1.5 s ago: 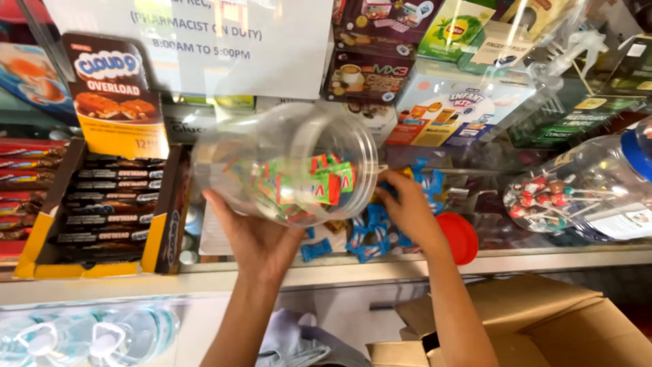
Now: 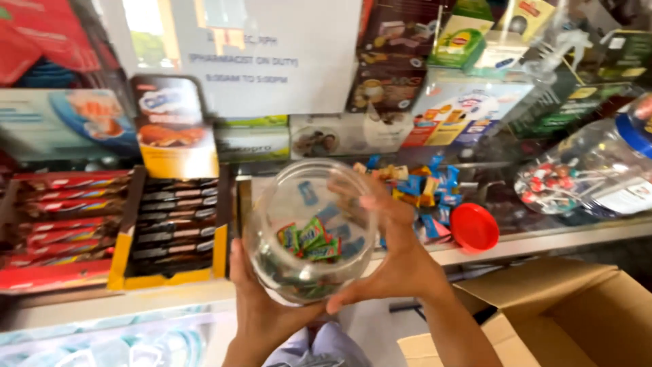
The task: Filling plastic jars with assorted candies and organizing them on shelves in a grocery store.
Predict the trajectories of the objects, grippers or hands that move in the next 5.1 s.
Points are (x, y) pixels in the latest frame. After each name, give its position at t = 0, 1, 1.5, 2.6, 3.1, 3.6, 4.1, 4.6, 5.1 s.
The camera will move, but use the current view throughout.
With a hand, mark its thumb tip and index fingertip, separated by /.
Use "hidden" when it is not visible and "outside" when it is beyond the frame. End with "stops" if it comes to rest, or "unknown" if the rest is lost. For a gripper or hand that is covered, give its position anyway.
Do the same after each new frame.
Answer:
clear plastic candy jar: (309, 232) (301, 254) (305, 259) (320, 254) hidden hidden hidden hidden (521, 251)
small white candy packet: hidden hidden hidden (552, 193) outside outside outside outside outside
left hand: (337, 305)/(238, 246) (328, 314)/(250, 261) (325, 321)/(246, 269) (357, 302)/(274, 258) unknown
right hand: (339, 306)/(375, 197) (386, 191)/(387, 178) (391, 204)/(400, 194) (539, 208)/(544, 211) outside outside outside outside outside

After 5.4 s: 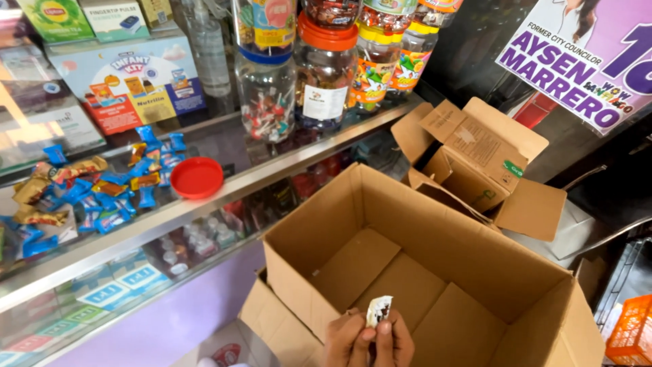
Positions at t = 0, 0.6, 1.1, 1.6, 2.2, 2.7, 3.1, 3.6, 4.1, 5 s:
small white candy packet: (378, 312) (366, 323) (357, 337) (245, 324) (143, 214) (21, 184) outside stops
left hand: (372, 330)/(373, 328) (362, 335)/(356, 324) (361, 346)/(353, 342) (264, 306)/(291, 287) (29, 307)/(38, 299) outside outside outside outside outside
right hand: (390, 325)/(371, 323) (379, 343)/(365, 336) (376, 348)/(364, 337) (318, 308)/(309, 313) (228, 212)/(233, 217) (140, 188)/(153, 193) (44, 231)/(38, 215) outside (7, 201)/(15, 194) (48, 208)/(50, 192)

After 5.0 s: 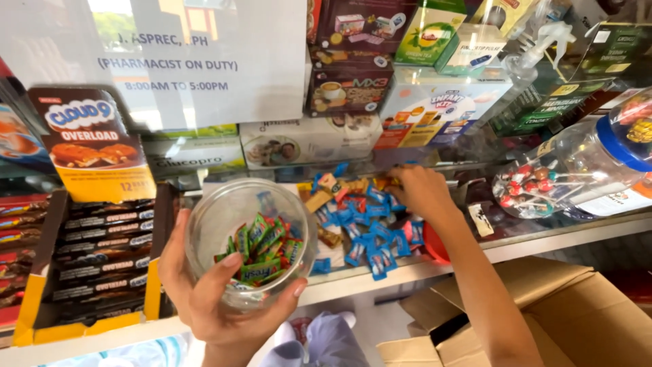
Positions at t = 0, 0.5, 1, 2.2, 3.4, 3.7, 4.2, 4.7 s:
clear plastic candy jar: (252, 243) (232, 245) (239, 243) (237, 239) (256, 239) (233, 231) (177, 265) (185, 273)
bunch of yellow-orange candies: (387, 183) (459, 166) (466, 167) (468, 224) stops
cream and red candy: (328, 181) (328, 181) (328, 181) hidden (453, 176) (448, 202) stops
red-wrapped candy: hidden hidden hidden hidden hidden (352, 203) (275, 203) (237, 218)
left hand: (302, 271)/(233, 253) (293, 272)/(219, 256) (299, 269)/(226, 251) (294, 267)/(218, 254) (309, 267)/(239, 244) (278, 258)/(214, 235) (224, 294)/(138, 292) (224, 302)/(130, 297)
right hand: (389, 191)/(390, 176) (452, 174)/(459, 165) (441, 164)/(438, 145) (291, 199)/(290, 185) (451, 176)/(448, 165) (370, 204)/(363, 193) (289, 206)/(291, 195) (306, 218)/(288, 208)

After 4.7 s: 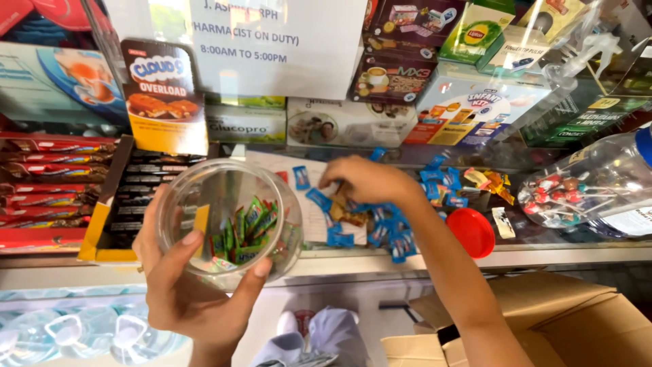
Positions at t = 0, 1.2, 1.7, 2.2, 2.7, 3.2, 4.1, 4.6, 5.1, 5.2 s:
clear plastic candy jar: (232, 226) (233, 228) (189, 294) (146, 357) (323, 277) (387, 276) stops
gold candy with red lettering: hidden (388, 171) (261, 228) (287, 202) (428, 205) (437, 223) (427, 244) (421, 225) (433, 216) (434, 236)
bunch of gold-wrapped candies: (346, 212) (378, 169) (253, 246) (244, 241) stops
left hand: (269, 250)/(198, 231) (261, 269)/(177, 254) unknown
right hand: (336, 196)/(319, 186) (372, 183)/(380, 163) (270, 256)/(252, 219) (282, 215)/(278, 193) (431, 221)/(441, 191) (455, 253)/(463, 230) (480, 247)/(476, 235) (481, 225)/(475, 224) (468, 211)/(478, 208) (463, 212)/(484, 214)

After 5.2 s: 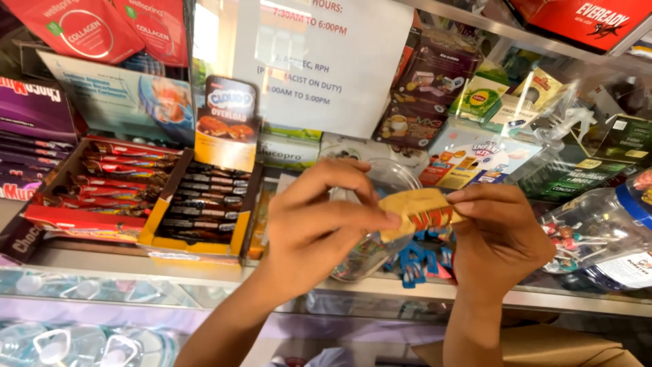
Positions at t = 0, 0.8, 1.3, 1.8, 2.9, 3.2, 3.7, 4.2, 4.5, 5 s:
clear plastic candy jar: (369, 221) (369, 221) (359, 214) (348, 189) (343, 206) (348, 204) (370, 196) (361, 191) (354, 193) (351, 193)
gold candy with red lettering: (420, 213) (410, 219) (298, 218) hidden hidden (288, 178) stops
bunch of blue-wrapped candies: hidden hidden hidden hidden (410, 186) (455, 162) (432, 133) (359, 212) stops
left hand: (379, 221)/(386, 206) (377, 234)/(384, 216) (282, 220)/(289, 213) (351, 255)/(293, 160) (352, 277)/(294, 193) (360, 272)/(308, 194) (380, 264)/(349, 187) (369, 259)/(328, 180) (365, 260)/(314, 184) (365, 260)/(308, 186)
right hand: (451, 204)/(467, 204) (440, 221)/(459, 221) (387, 235)/(402, 212) (366, 219)/(392, 203) (402, 189)/(407, 187) (460, 146)/(451, 154) (432, 138)/(423, 140) (425, 167)/(420, 156) (455, 196)/(461, 188) (475, 201)/(475, 188)

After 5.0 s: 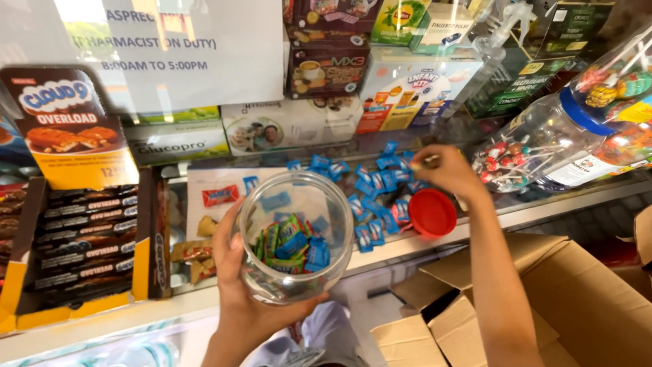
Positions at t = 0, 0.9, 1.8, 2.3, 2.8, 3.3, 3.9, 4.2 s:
red jar lid: (432, 212) (444, 202) (433, 205) stops
bunch of blue-wrapped candies: hidden (383, 182) (368, 185) (393, 165) (302, 247) (293, 251) stops
left hand: (326, 290)/(235, 240) (324, 288)/(230, 240) (320, 285)/(226, 242) (329, 285)/(244, 233) (330, 284)/(248, 232) (327, 288)/(247, 237) (328, 287)/(243, 236) (330, 287)/(250, 233)
right hand: (418, 176)/(416, 162) (429, 187)/(431, 166) (365, 194)/(366, 177) (374, 172)/(379, 152) (314, 237)/(287, 217) (373, 197)/(376, 158) (361, 199)/(355, 177) (364, 193)/(364, 176)

